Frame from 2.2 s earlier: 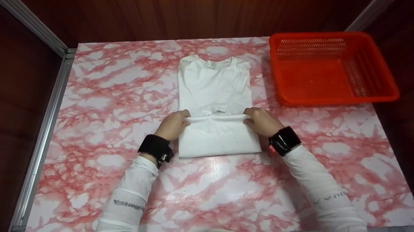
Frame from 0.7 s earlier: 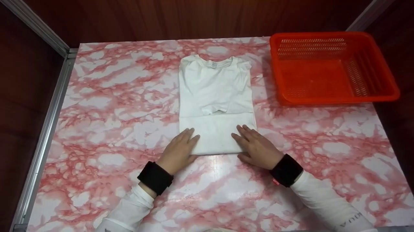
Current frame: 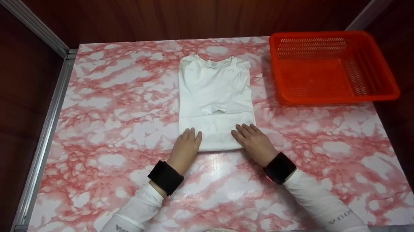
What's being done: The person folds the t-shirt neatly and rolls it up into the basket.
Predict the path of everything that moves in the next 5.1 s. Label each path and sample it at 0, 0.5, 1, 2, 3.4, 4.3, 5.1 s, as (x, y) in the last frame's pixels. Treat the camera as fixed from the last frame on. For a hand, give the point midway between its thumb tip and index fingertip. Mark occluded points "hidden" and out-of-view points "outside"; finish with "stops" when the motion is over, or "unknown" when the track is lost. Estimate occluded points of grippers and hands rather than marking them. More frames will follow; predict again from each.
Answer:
white t-shirt: (216, 105) (217, 110) (218, 116) (220, 131) (220, 138) (219, 123) (218, 121)

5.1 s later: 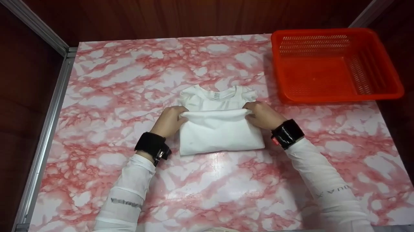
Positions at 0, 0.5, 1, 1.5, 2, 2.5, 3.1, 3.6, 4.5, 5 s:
white t-shirt: (219, 121) (218, 120) (219, 120) (218, 119) (218, 118) (218, 117) (218, 126) (220, 140) (221, 152) (220, 150)
left hand: (192, 114) (191, 112) (193, 117) (200, 142) (198, 135) (198, 134) (198, 145) (198, 158) (196, 172) (195, 170)
right hand: (248, 112) (244, 110) (246, 114) (241, 137) (246, 132) (246, 130) (248, 138) (250, 153) (253, 168) (255, 164)

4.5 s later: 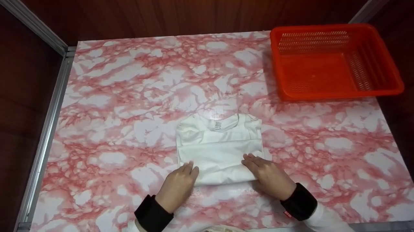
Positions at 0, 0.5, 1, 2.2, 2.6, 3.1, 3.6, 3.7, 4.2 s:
white t-shirt: (220, 150) (220, 147) (219, 136) (217, 117) (217, 118) (217, 119) (218, 123) stops
left hand: (196, 170) (194, 168) (189, 137) (186, 99) (181, 104) (187, 114) (192, 118) stops
right hand: (253, 166) (255, 161) (257, 133) (248, 96) (254, 96) (254, 108) (249, 113) (249, 113) (253, 111)

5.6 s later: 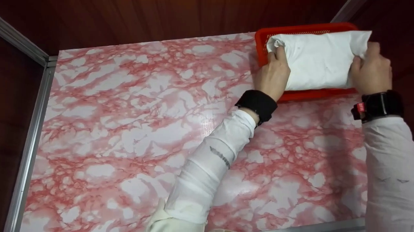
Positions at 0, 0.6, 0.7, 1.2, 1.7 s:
white t-shirt: (319, 61) (321, 58) (319, 59) (311, 70) hidden
left hand: (282, 52) (299, 55) (300, 57) (293, 65) unknown
right hand: (365, 48) (354, 44) (348, 46) (336, 59) unknown

